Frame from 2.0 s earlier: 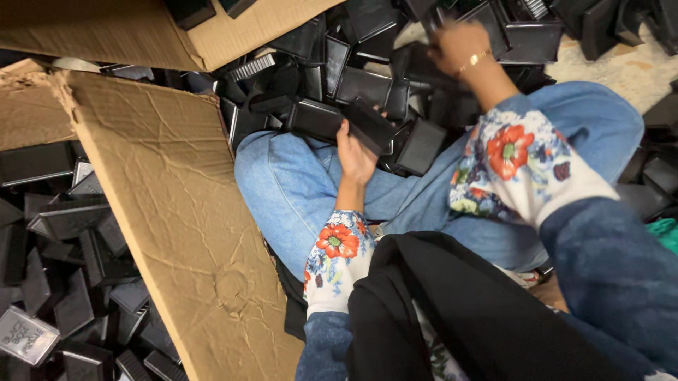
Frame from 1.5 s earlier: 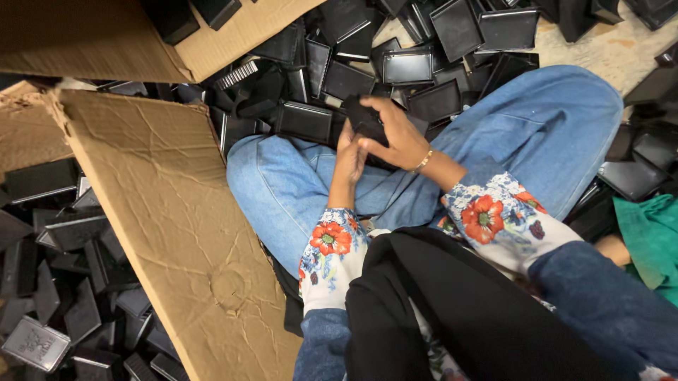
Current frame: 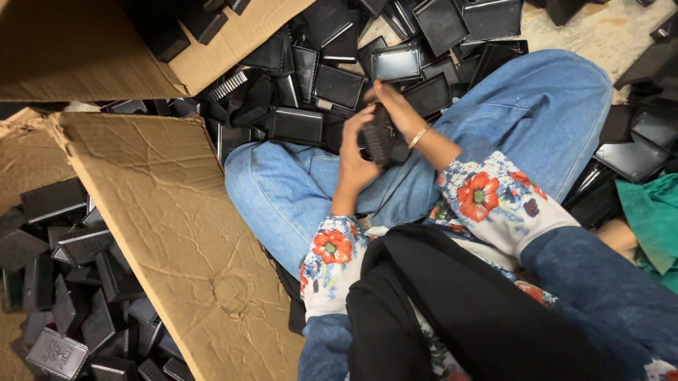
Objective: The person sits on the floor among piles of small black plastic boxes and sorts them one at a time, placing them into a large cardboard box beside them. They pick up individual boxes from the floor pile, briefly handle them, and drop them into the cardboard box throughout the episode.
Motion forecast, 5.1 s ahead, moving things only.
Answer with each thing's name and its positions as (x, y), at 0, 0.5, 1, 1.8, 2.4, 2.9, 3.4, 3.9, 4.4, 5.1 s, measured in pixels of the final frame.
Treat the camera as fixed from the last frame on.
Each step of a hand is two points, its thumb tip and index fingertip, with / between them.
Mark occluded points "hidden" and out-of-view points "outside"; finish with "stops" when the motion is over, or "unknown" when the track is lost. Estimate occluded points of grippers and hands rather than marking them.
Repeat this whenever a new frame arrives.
black plastic box half: (376, 135) (369, 109) hidden hidden hidden hidden hidden hidden hidden hidden
black ribbed plastic box half: (381, 135) (373, 109) hidden hidden hidden hidden hidden hidden hidden hidden
black plastic box half: (396, 64) (396, 64) (396, 64) (396, 64) (350, 131) (348, 128) (346, 124) (378, 138) (367, 128) (350, 111)
black ribbed plastic box half: hidden hidden hidden hidden (379, 60) (367, 75) (354, 120) (385, 139) (372, 129) (357, 111)
left hand: (387, 149)/(371, 117) (361, 121)/(341, 101) (337, 117)/(332, 104) (376, 124)/(372, 105) (335, 127)/(348, 111) (332, 123)/(344, 111) (335, 118)/(353, 107) (365, 123)/(378, 115) (388, 144)/(359, 114) (305, 132)/(282, 120)
right hand: (380, 84)/(368, 98) (385, 93)/(379, 94) (404, 14)/(403, 14) (403, 85)/(404, 72) (373, 73)/(379, 38) (363, 90)/(364, 48) (346, 126)/(350, 97) (363, 104)/(364, 113) (365, 87)/(364, 91) (361, 87)/(350, 81)

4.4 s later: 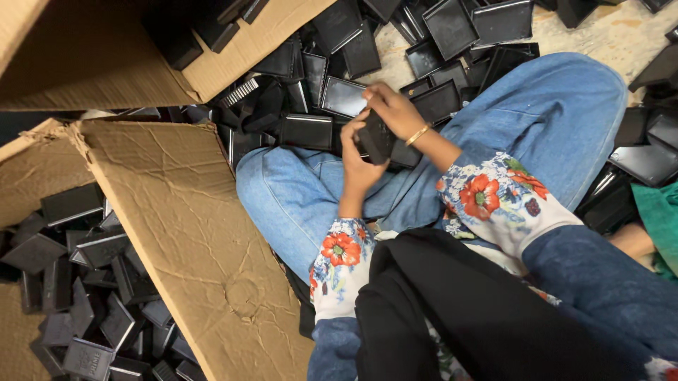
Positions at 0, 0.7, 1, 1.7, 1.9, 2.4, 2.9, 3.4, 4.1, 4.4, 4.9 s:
black plastic box half: (373, 137) (359, 119) hidden hidden hidden hidden hidden hidden hidden hidden hidden
black ribbed plastic box half: (377, 137) (362, 119) hidden hidden hidden hidden hidden hidden hidden hidden hidden
black plastic box half: (435, 103) (435, 103) (435, 103) (434, 98) (408, 57) (334, 116) (340, 105) (329, 114) hidden hidden hidden
black ribbed plastic box half: hidden hidden hidden hidden hidden (422, 104) (358, 137) (420, 72) (366, 142) (367, 140) (404, 159)
black plastic box half: (366, 138) (366, 138) (366, 138) (366, 138) (366, 138) (362, 139) (359, 140) (356, 140) (360, 145) (362, 142) (399, 159)
left hand: (393, 151)/(364, 122) (311, 140)/(288, 128) (328, 128)/(305, 121) (347, 124)/(340, 112) (348, 124)/(338, 110) (320, 132)/(338, 111) (367, 147)/(343, 118) (361, 162)/(355, 122) (347, 140)/(358, 125) (350, 140)/(356, 120) (390, 152)/(402, 147)
right hand: (370, 95)/(369, 99) (366, 96)/(355, 89) unknown

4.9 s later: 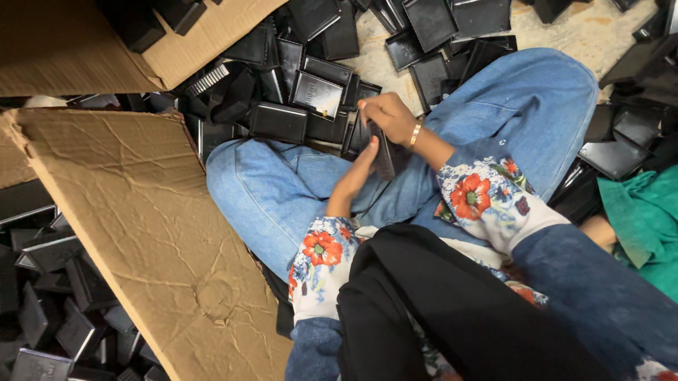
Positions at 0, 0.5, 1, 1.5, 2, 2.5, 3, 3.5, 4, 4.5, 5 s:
black ribbed plastic box half: (383, 148) (373, 130) (357, 124) hidden hidden hidden hidden hidden hidden hidden hidden
black plastic box half: (378, 148) (367, 130) (356, 125) hidden hidden hidden hidden hidden hidden hidden hidden
glossy black plastic box half: (317, 94) (317, 94) (317, 94) (317, 94) (324, 101) (325, 123) (325, 131) (326, 125) (336, 132) (336, 142) (335, 142)
black ribbed plastic box half: hidden hidden hidden hidden (364, 67) (389, 56) (343, 108) (332, 123) (347, 129) (351, 142) (361, 135)
left hand: (369, 140)/(381, 135) (382, 147)/(364, 116) (325, 117)/(299, 102) (322, 115)/(313, 104) (340, 113)/(328, 100) (310, 113)/(320, 97) (301, 122)/(320, 97) (312, 120)/(316, 97) (326, 117)/(335, 96) (325, 124)/(347, 113) (332, 122)/(353, 115)
right hand: (362, 105)/(367, 121) (366, 79)/(358, 97) (362, 122)/(358, 106) outside (379, 76)/(371, 62) (399, 66)/(397, 43) (342, 118)/(344, 95) (333, 147)/(327, 97) (337, 132)/(342, 100) (344, 138)/(341, 110) (353, 134)/(347, 107)

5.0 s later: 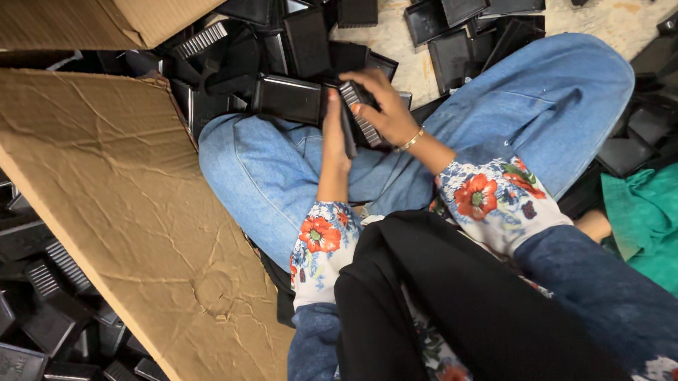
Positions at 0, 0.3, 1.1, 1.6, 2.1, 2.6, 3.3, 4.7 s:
glossy black plastic box half: (343, 122) (331, 108) (371, 127) (382, 127) (388, 113) (364, 105) hidden hidden
black ribbed plastic box half: (361, 112) (349, 154) (373, 128) (381, 126) (381, 111) (361, 99) hidden hidden
black plastic box half: (347, 58) (347, 58) (347, 58) (347, 58) (347, 58) (347, 58) (347, 62) (354, 109)
left hand: (327, 96)/(348, 89) (304, 98)/(331, 81) (364, 109)/(369, 92) (377, 122)/(385, 107) (396, 136)/(379, 95) (291, 86)/(289, 72) (331, 95)/(327, 80) (347, 105)/(341, 78)
right hand: (353, 111)/(347, 80) (341, 149)/(342, 113) (370, 94)/(365, 86) (397, 64)/(381, 90) (382, 52)/(373, 71) (363, 94)/(353, 69) (352, 90)/(356, 33) (387, 77)/(370, 37)

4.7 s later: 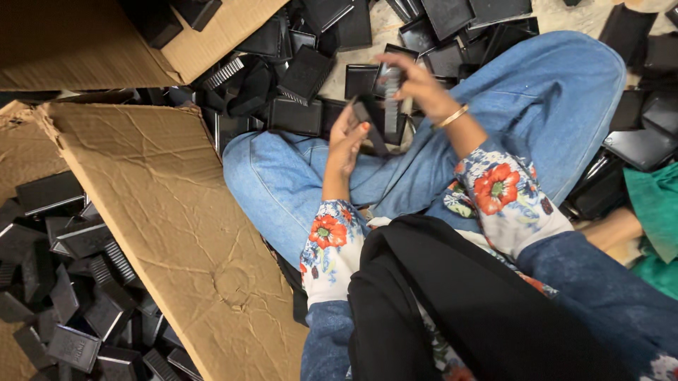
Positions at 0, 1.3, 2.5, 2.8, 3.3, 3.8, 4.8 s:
black plastic box half: (370, 126) (385, 122) (323, 156) (361, 168) (331, 159) (373, 172) (373, 172)
black ribbed plastic box half: (392, 99) (393, 121) (324, 156) (363, 168) (331, 158) (374, 172) (374, 172)
black ribbed plastic box half: hidden hidden (348, 104) (384, 92) (382, 113) (373, 103) (366, 126)
black plastic box half: hidden hidden hidden hidden hidden (273, 83) (328, 111)
left hand: (364, 123)/(358, 99) (395, 144)/(378, 107) (299, 130)/(304, 115) (366, 131)/(373, 117) (315, 121)/(316, 104) (294, 107)/(279, 97) (332, 116)/(337, 105)
right hand: (398, 94)/(381, 60) (384, 69)/(375, 86) (363, 121)/(364, 110) (374, 108)/(377, 81) (366, 110)/(373, 71) (358, 100)/(360, 67) (349, 131)/(342, 91)

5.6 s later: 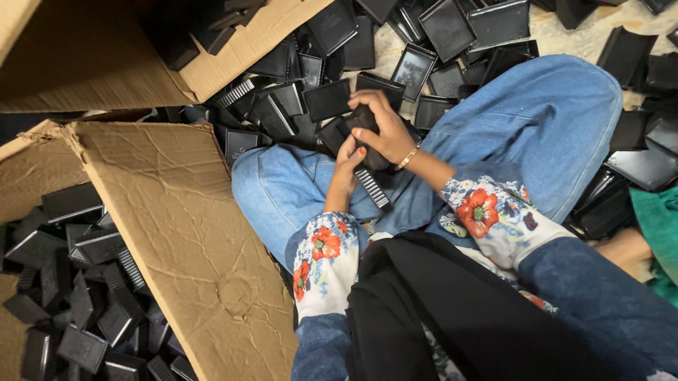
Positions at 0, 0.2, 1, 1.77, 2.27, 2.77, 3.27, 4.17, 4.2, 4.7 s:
black plastic box half: (371, 187) (371, 187) (371, 187) (366, 174) hidden hidden hidden hidden hidden hidden
black ribbed plastic box half: (369, 135) (372, 146) (393, 146) (361, 121) (380, 109) hidden hidden hidden hidden hidden
black plastic box half: (360, 138) (364, 144) (387, 145) (359, 122) (378, 110) hidden hidden hidden hidden hidden
closed black plastic box: hidden hidden hidden hidden hidden hidden hidden (370, 124) (371, 125) (392, 96)
left hand: (362, 147)/(365, 126) (368, 154)/(372, 133) (389, 165)/(380, 121) (328, 132)/(336, 121) (322, 125)/(333, 109) (331, 126)/(334, 113) (335, 128)/(339, 116) (357, 127)/(348, 113) (357, 127)/(348, 113) (228, 101)/(211, 102)
right hand: (355, 132)/(354, 105) (359, 133)/(360, 112) (385, 99)/(380, 117) (365, 125)/(364, 93) (372, 125)/(386, 97) (400, 16)/(387, 1) (407, 101)/(412, 67) (375, 131)/(372, 101) (375, 130)/(372, 101) (404, 95)/(410, 79)

